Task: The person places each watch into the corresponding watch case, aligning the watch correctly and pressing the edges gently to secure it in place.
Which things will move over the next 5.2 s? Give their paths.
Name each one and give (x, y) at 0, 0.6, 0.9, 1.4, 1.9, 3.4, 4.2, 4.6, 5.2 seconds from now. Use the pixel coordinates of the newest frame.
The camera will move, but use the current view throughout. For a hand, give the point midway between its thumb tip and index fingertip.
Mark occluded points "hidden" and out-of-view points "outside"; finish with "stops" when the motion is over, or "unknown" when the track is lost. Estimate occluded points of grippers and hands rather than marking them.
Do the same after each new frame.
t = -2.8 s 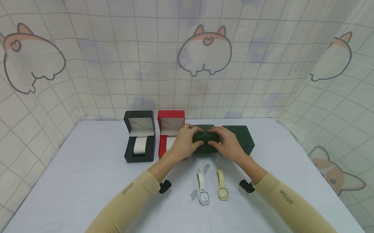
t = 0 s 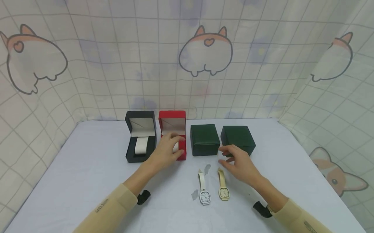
pale yellow watch: (223, 189) (223, 189) (223, 189) (223, 189) (223, 189) (221, 189) (220, 187) (220, 183) (219, 172)
white watch cushion: (175, 146) (175, 146) (175, 146) (174, 145) (173, 145) (174, 141) (173, 139) (174, 140) (182, 151)
left hand: (184, 144) (177, 144) (175, 144) (174, 144) (174, 143) (174, 139) (173, 137) (174, 138) (181, 148)
right hand: (217, 155) (221, 161) (222, 168) (222, 171) (220, 176) (218, 182) (216, 181) (216, 175) (217, 166)

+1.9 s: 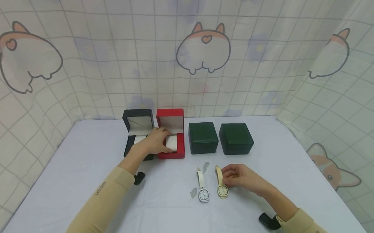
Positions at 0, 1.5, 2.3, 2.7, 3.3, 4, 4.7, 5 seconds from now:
pale yellow watch: (222, 187) (220, 187) (219, 185) (219, 180) (218, 170) (213, 167) (207, 168) (206, 167)
white watch cushion: (172, 143) (172, 139) (172, 137) (172, 138) (180, 149) (191, 162) stops
left hand: (172, 142) (173, 138) (171, 135) (173, 137) (180, 146) (191, 158) stops
right hand: (219, 174) (216, 180) (215, 179) (215, 173) (215, 164) (211, 161) (205, 161) (204, 160)

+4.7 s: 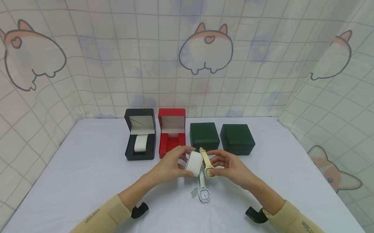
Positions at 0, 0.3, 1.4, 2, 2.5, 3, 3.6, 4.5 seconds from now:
pale yellow watch: (209, 168) (207, 167) (203, 160) (205, 161) (205, 155) (206, 153) (204, 152) (206, 164)
white watch cushion: (195, 163) (195, 162) (195, 158) (196, 159) (195, 156) (196, 155) (195, 154) (198, 161)
left hand: (194, 160) (194, 159) (192, 153) (197, 155) (194, 151) (193, 150) (194, 148) (195, 156)
right hand: (206, 160) (205, 160) (202, 155) (204, 156) (202, 158) (203, 154) (202, 154) (204, 160)

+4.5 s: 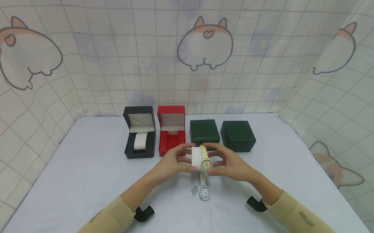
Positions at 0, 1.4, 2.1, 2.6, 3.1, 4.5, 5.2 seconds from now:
pale yellow watch: (206, 162) (202, 161) (201, 161) (199, 159) (200, 157) (198, 154) (192, 152)
white watch cushion: (198, 159) (198, 158) (198, 158) (197, 157) (198, 155) (196, 155) (190, 153)
right hand: (204, 157) (200, 157) (199, 159) (197, 159) (197, 156) (196, 152) (197, 151)

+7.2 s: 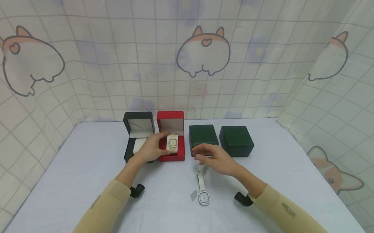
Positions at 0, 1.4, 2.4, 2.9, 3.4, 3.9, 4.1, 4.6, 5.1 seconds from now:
left hand: (171, 142) (164, 125) (169, 117) (168, 116) (168, 119) (167, 122) (168, 124) (168, 127) (167, 130)
right hand: (193, 153) (187, 119) (178, 114) (178, 117) (178, 120) (178, 125) (178, 126) (177, 128) (175, 130)

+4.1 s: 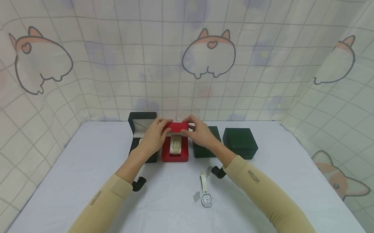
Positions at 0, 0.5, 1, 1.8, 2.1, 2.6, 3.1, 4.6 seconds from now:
left hand: (172, 125) (172, 128) (172, 130) (173, 133) (172, 133) (172, 135) (172, 137) (172, 145)
right hand: (182, 127) (181, 128) (179, 131) (179, 133) (179, 134) (179, 135) (179, 137) (178, 144)

